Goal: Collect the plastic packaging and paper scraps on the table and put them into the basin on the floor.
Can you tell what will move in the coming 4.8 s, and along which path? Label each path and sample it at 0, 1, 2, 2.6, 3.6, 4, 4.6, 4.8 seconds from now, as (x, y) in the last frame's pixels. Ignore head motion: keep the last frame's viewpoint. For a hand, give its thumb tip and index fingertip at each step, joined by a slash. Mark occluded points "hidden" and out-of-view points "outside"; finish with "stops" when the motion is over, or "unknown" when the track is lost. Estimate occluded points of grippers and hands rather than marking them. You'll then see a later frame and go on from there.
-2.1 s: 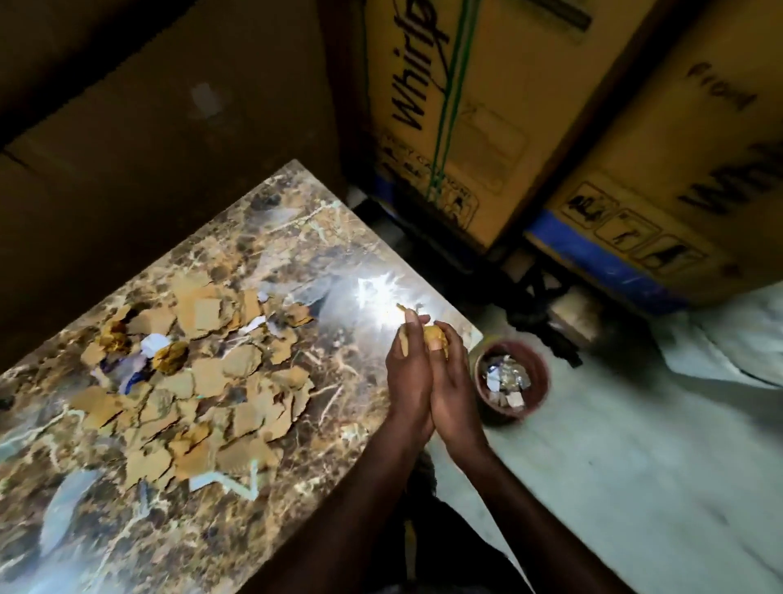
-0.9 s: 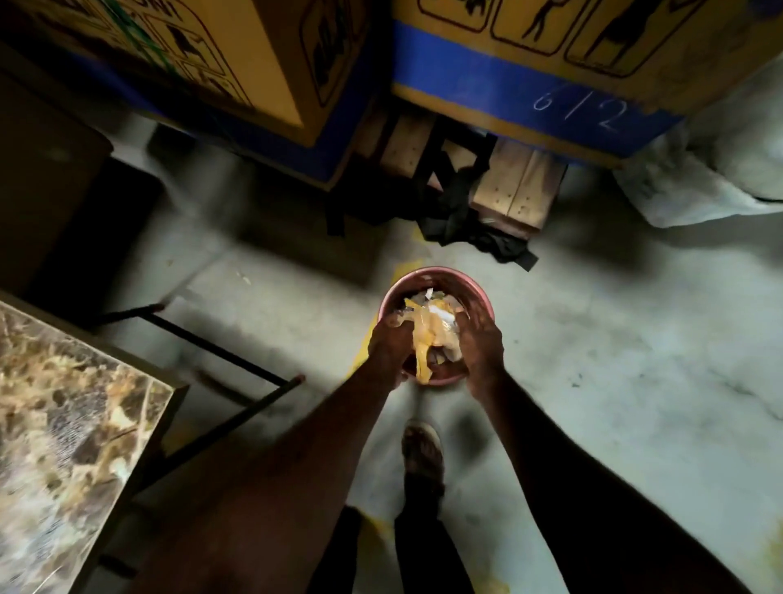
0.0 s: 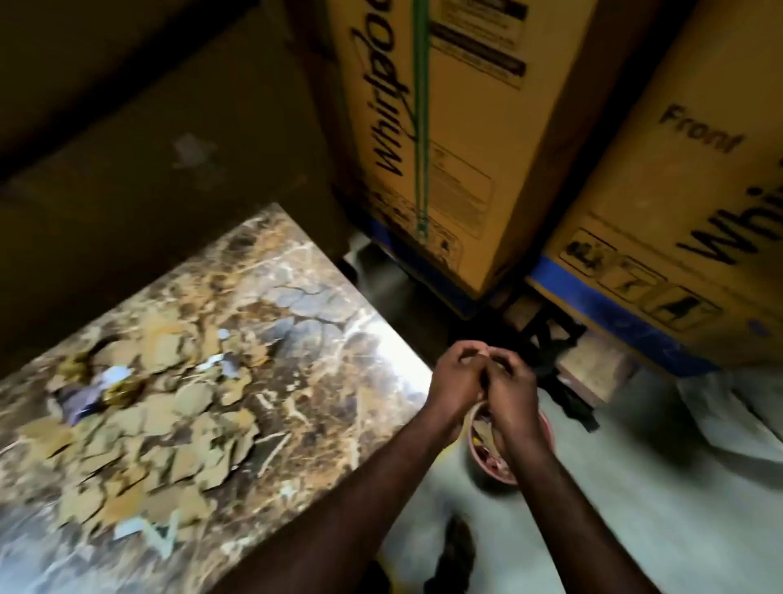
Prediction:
blue and silver wrapper: (81, 402) (81, 402) (88, 404) outside (33, 516) (45, 565) (41, 546) (23, 550)
crumpled yellow-gold wrapper: (75, 370) (75, 370) (75, 370) (64, 381) (151, 466) (140, 479) (121, 501) (126, 506)
white plastic strap: (152, 534) (152, 534) (152, 534) (152, 534) (152, 534) (121, 529) (76, 491) (72, 483)
left hand: (488, 363)/(494, 355) outside (93, 422)/(61, 391) outside (46, 492)/(62, 497) (58, 559)/(35, 567) (40, 553)/(43, 561) (19, 553)/(31, 564)
right hand: (484, 367)/(479, 358) (88, 406)/(82, 403) (109, 405)/(97, 404) (38, 390)/(28, 362) (87, 496)/(121, 489) (120, 547)/(140, 524) (58, 528)/(88, 502) (55, 537)/(90, 510)

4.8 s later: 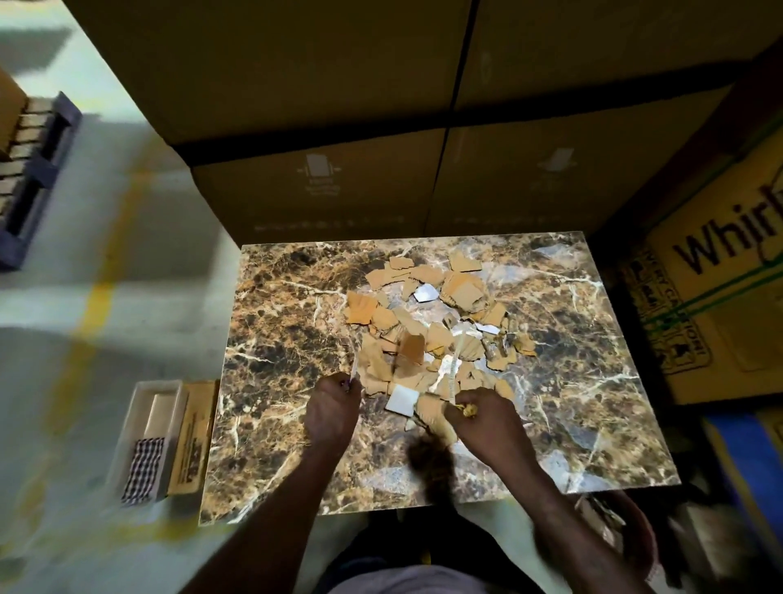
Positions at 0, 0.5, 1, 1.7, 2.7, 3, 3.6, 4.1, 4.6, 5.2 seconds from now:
blue and silver wrapper: (350, 377) (461, 405) (689, 487) outside (619, 519) (619, 519) hidden hidden hidden hidden
crumpled gold wrapper: hidden (510, 428) (722, 532) outside (599, 543) (595, 549) (595, 549) hidden hidden hidden
crumpled yellow-gold wrapper: (469, 410) (502, 411) (722, 504) outside (637, 532) (637, 532) hidden hidden hidden hidden
white plastic strap: (448, 371) (495, 362) (749, 469) outside (642, 537) (642, 537) hidden hidden hidden hidden
handful of brown cardboard scraps: (440, 410) (440, 410) (440, 410) (440, 410) (440, 410) (440, 410) (440, 410) (440, 410) (440, 410) (454, 389)
left hand: (354, 380)/(349, 390) (479, 387)/(481, 404) (729, 485)/(695, 503) outside/(782, 590) (608, 528)/(600, 516) (615, 539)/(610, 536) (746, 556)/(757, 551) (637, 456)/(655, 456) (436, 440)/(432, 428) (446, 416)/(426, 405)
right hand: (446, 404)/(454, 398) (493, 384)/(483, 369) (725, 475)/(727, 480) outside (622, 552)/(628, 553) (633, 565)/(633, 563) (758, 545)/(756, 536) (656, 448)/(654, 439) (528, 438)/(529, 423) (479, 389)/(487, 381)

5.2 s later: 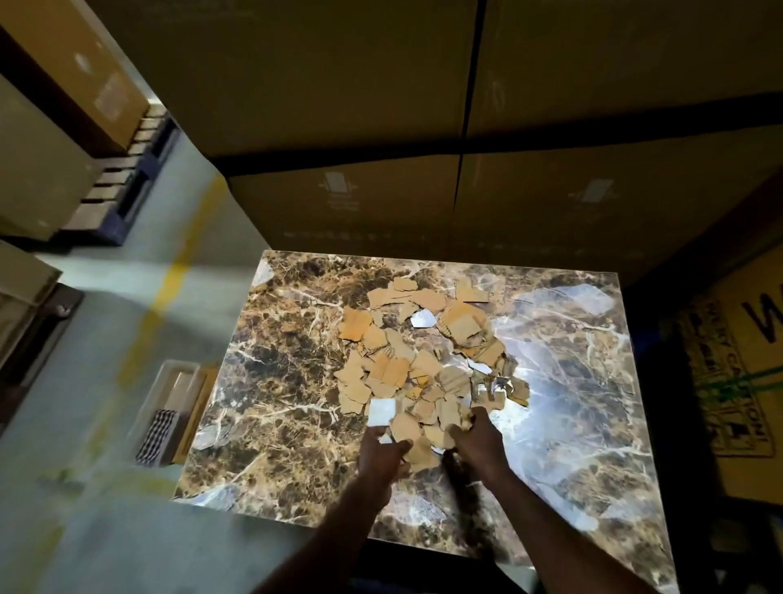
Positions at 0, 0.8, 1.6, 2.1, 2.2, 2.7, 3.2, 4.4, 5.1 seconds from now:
handful of brown cardboard scraps: (428, 425) (422, 418) (435, 424) (460, 426) (464, 431) (522, 457) outside outside outside
left hand: (411, 452)/(394, 435) (408, 420)/(404, 426) (422, 430)/(409, 422) (448, 432)/(445, 419) (455, 434)/(454, 419) (511, 462)/(511, 446) outside outside outside/(740, 591)
right hand: (450, 430)/(463, 423) (432, 400)/(451, 403) (436, 418)/(448, 405) (478, 406)/(478, 397) (492, 409)/(482, 403) (511, 470)/(537, 454) outside outside outside

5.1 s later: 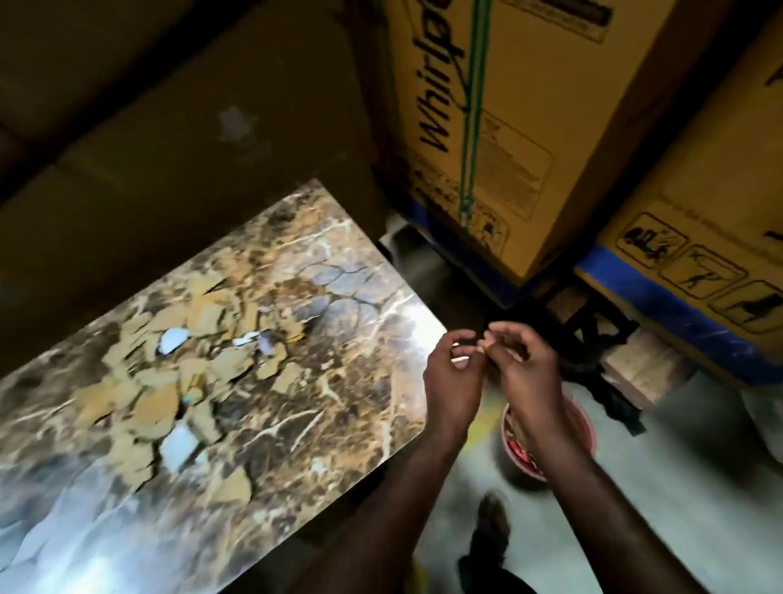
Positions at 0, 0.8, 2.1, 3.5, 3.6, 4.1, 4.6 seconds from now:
handful of cardboard scraps with white square: (155, 435) (155, 435) (208, 412) (264, 411) (268, 413) (358, 411) (523, 458)
left hand: (480, 351)/(479, 337) (130, 500)/(118, 488) (157, 457)/(152, 429) (154, 411)/(188, 412) (158, 411)/(193, 413) (281, 403)/(299, 406) (528, 471)/(523, 449)
right hand: (489, 349)/(490, 336) (198, 521)/(226, 471) (156, 452)/(191, 411) (199, 420)/(217, 388) (182, 427)/(211, 391) (295, 429)/(317, 396) (541, 479)/(557, 455)

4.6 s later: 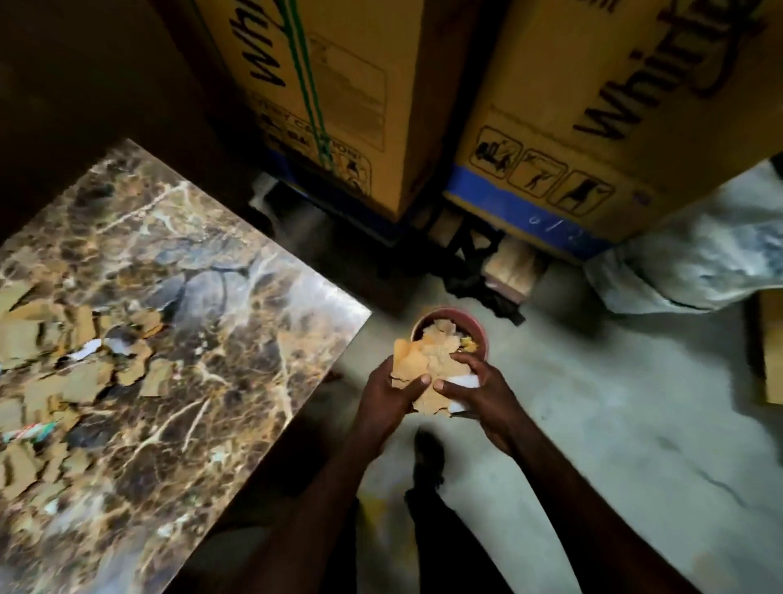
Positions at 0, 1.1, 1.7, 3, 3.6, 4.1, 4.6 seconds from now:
handful of cardboard scraps with white square: (432, 372) (442, 347) (442, 347) hidden hidden hidden hidden
handful of cardboard and wrapper scraps: (104, 361) (104, 361) (104, 361) (102, 351) (103, 343) (120, 362) (129, 363)
left hand: (425, 379)/(420, 361) (446, 349)/(433, 341) (332, 300)/(335, 293) (83, 388)/(73, 379) (125, 367)/(37, 378) (120, 405)/(68, 378) (67, 378)/(56, 388)
right hand: (437, 382)/(448, 357) (461, 349)/(466, 337) (346, 300)/(336, 285) (126, 382)/(130, 353) (29, 327)/(48, 290) (114, 365)/(101, 339) (154, 318)/(175, 307)

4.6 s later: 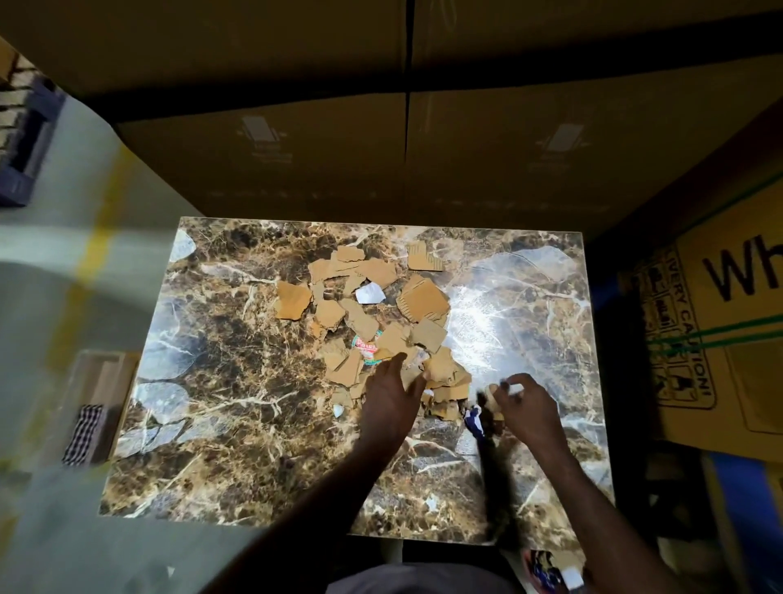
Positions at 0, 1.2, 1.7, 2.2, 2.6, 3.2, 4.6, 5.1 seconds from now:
handful of cardboard and wrapper scraps: (445, 386) (447, 389) (466, 396) (589, 516) outside (588, 573) (576, 551) (576, 551)
left hand: (425, 372)/(403, 355) (444, 412)/(435, 386) (458, 420)/(449, 391) (574, 551)/(575, 519) outside outside/(590, 572) outside/(592, 580) (353, 456)/(351, 443)
right hand: (491, 385)/(504, 387) (444, 400)/(448, 396) (463, 409)/(468, 398) (592, 547)/(599, 534) outside (598, 587)/(604, 587) (595, 579)/(602, 569) (430, 490)/(444, 477)

